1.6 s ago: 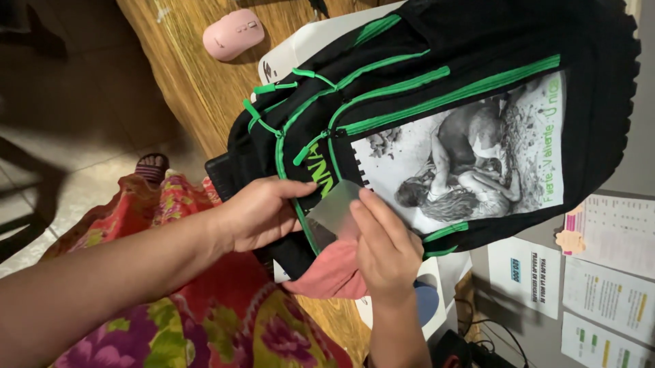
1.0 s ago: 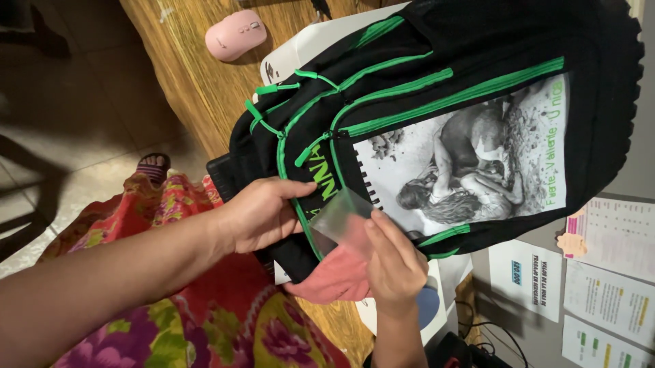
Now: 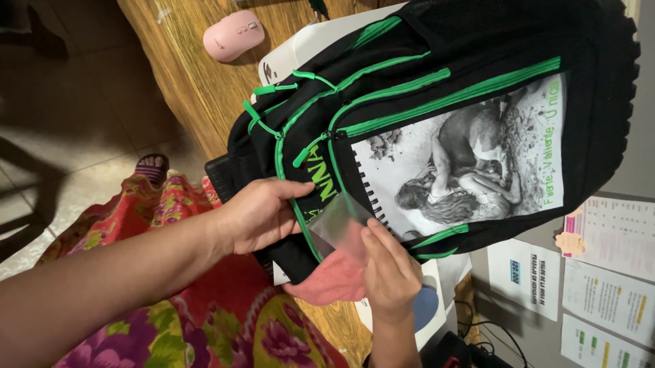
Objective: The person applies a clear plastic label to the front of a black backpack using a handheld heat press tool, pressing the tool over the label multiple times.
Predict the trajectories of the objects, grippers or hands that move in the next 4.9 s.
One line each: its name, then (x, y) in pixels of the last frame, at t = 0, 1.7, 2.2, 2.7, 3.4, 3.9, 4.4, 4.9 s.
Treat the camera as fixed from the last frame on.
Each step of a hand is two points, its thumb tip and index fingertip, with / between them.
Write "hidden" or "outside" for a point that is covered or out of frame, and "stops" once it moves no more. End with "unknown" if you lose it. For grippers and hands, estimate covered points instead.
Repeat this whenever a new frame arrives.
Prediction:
clear plastic transfer film: (340, 226) (340, 223) (312, 207) (295, 192) (298, 197) (300, 194) (302, 189) (298, 204)
white and teal mini heat press: hidden hidden (353, 241) (352, 221) (348, 216) (348, 225) (346, 209) (375, 250)
left hand: (313, 186)/(321, 193) (304, 162)/(331, 168) (304, 164)/(339, 182) (301, 155)/(336, 185) (300, 150)/(332, 179) (294, 153)/(334, 183) (296, 156)/(340, 179) (304, 223)/(319, 211)

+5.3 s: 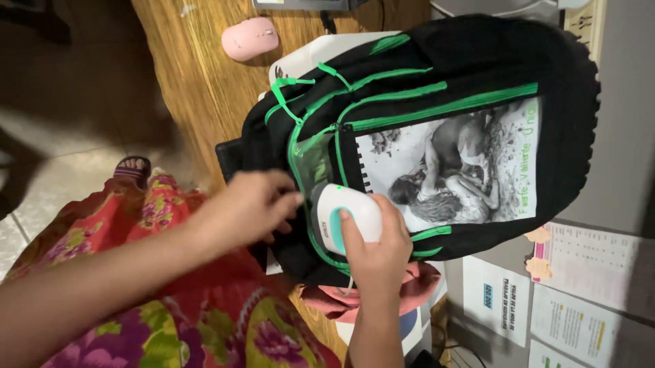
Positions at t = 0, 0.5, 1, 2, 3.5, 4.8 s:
white and teal mini heat press: (346, 219) (342, 211) (341, 200) (345, 218) (344, 201) (350, 234)
left hand: (302, 201)/(298, 206) (285, 173)/(280, 170) (284, 184)/(289, 169) (282, 178)/(290, 173) (284, 179)/(284, 177) outside
right hand: (346, 213)/(370, 200) (336, 203)/(364, 185) (337, 194)/(364, 176) (341, 211)/(367, 193) (340, 193)/(370, 179) (345, 235)/(370, 213)

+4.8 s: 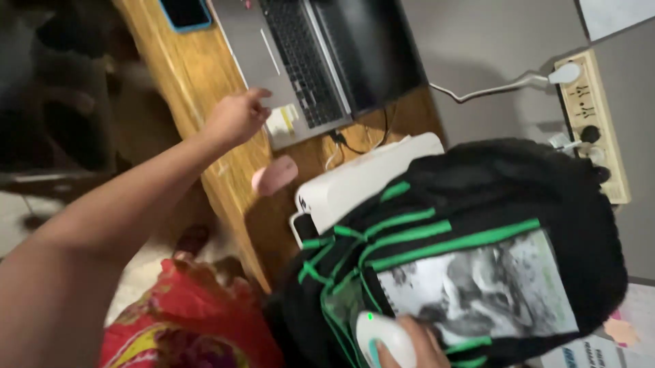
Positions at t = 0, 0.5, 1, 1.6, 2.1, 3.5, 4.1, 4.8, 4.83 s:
clear plastic transfer film: (345, 309) (345, 309) (345, 309) (345, 309) (345, 309) (358, 316) (349, 295) stops
white and teal mini heat press: (383, 342) (378, 345) (375, 347) (377, 329) (418, 354) (423, 365) (390, 353) (410, 362) (412, 362)
left hand: (272, 110)/(277, 102) (318, 111)/(315, 100) (329, 107)/(327, 95) (311, 338)/(322, 323) (339, 328)/(337, 316) (338, 322)/(331, 332) (335, 325)/(327, 330) (366, 325)/(347, 333) (367, 323)/(351, 329)

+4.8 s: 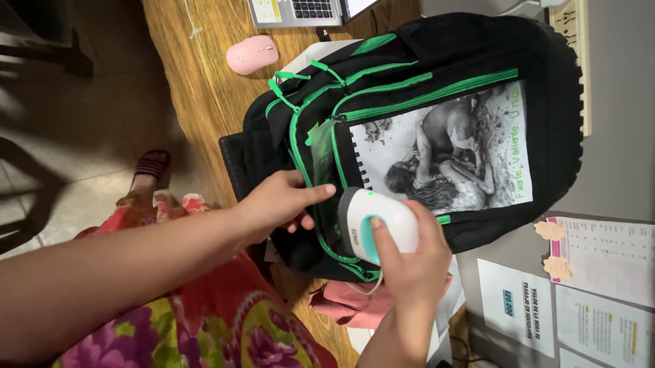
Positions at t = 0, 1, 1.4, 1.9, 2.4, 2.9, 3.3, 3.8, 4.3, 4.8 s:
white and teal mini heat press: (378, 225) (344, 209) (342, 203) (345, 209) (345, 208) (344, 202) (383, 223) (563, 257) (509, 249) (464, 242)
left hand: (335, 187)/(318, 197) (304, 184)/(293, 185) (302, 179)/(291, 186) (303, 179)/(292, 185) (303, 179)/(293, 185) (302, 179)/(292, 182) (304, 179)/(293, 185) (291, 175)/(281, 184) (186, 203)/(223, 167) (273, 177)/(258, 190)
right hand: (379, 221)/(406, 203) (337, 201)/(363, 183) (335, 198)/(360, 178) (339, 199)/(361, 180) (341, 198)/(365, 180) (340, 195)/(365, 176) (391, 229)/(422, 212) (563, 257)/(595, 269) (450, 230)/(450, 230) (451, 258)/(447, 262)

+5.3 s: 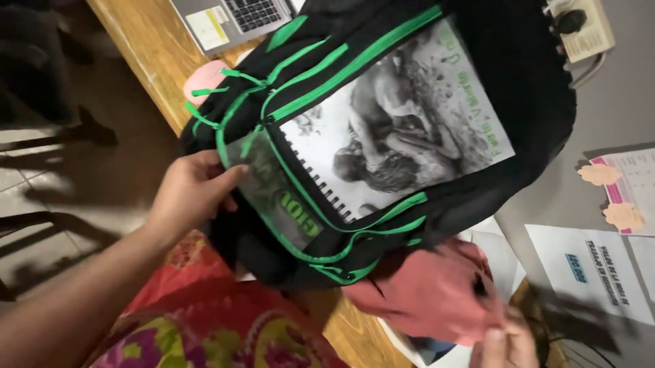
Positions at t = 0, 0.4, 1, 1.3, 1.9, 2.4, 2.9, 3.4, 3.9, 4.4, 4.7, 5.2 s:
pink cloth: (430, 291) (325, 219) (343, 244) (350, 247) (348, 248) (315, 250) (325, 244) (330, 236) (332, 234) (362, 295) (440, 292) (423, 280)
left hand: (244, 169)/(241, 176) (243, 177)/(241, 179) (241, 176)/(241, 184) (240, 174)/(234, 185) (241, 176)/(239, 183) (240, 176)/(239, 181) (239, 177)/(238, 183) (239, 175)/(237, 182) (241, 178)/(238, 183) (244, 172)/(229, 183) (225, 138)/(229, 167) (240, 163)/(233, 172)
right hand: (491, 326)/(486, 318) (249, 178)/(251, 154) (292, 226)/(278, 202) (308, 232)/(287, 208) (305, 224)/(285, 204) (296, 230)/(269, 210) (300, 234)/(275, 214) (289, 218)/(266, 192) (284, 210)/(261, 182) (388, 299)/(365, 273) (499, 278)/(503, 269) (306, 185)/(293, 162)

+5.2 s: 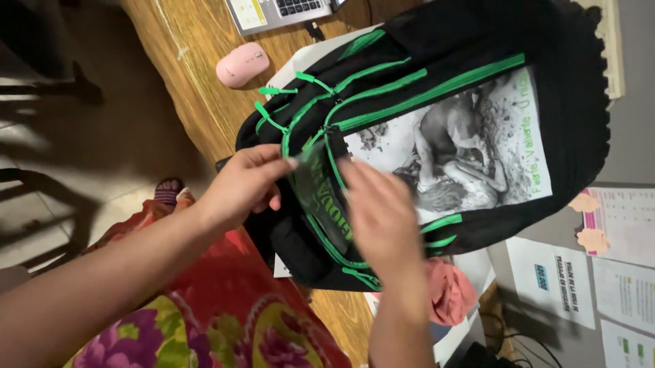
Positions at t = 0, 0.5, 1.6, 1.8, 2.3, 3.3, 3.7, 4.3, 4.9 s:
clear plastic transfer film: (321, 192) (323, 178) (335, 194) (337, 193) (332, 205) (313, 178) (304, 169) (307, 176) (308, 179)
left hand: (297, 163)/(289, 171) (296, 178)/(297, 177) (335, 156)/(327, 155) (325, 154)/(342, 164) (301, 168)/(335, 177) (310, 172)/(336, 184) (307, 173)/(331, 190) (306, 172)/(331, 186) (305, 169)/(331, 181)
right hand: (362, 194)/(356, 172) (349, 186)/(338, 184) (366, 212)/(359, 207) (367, 211)/(357, 206) (371, 229)/(355, 222) (335, 203)/(331, 194) (334, 200)/(327, 194) (329, 212)/(321, 206) (331, 219)/(323, 212)

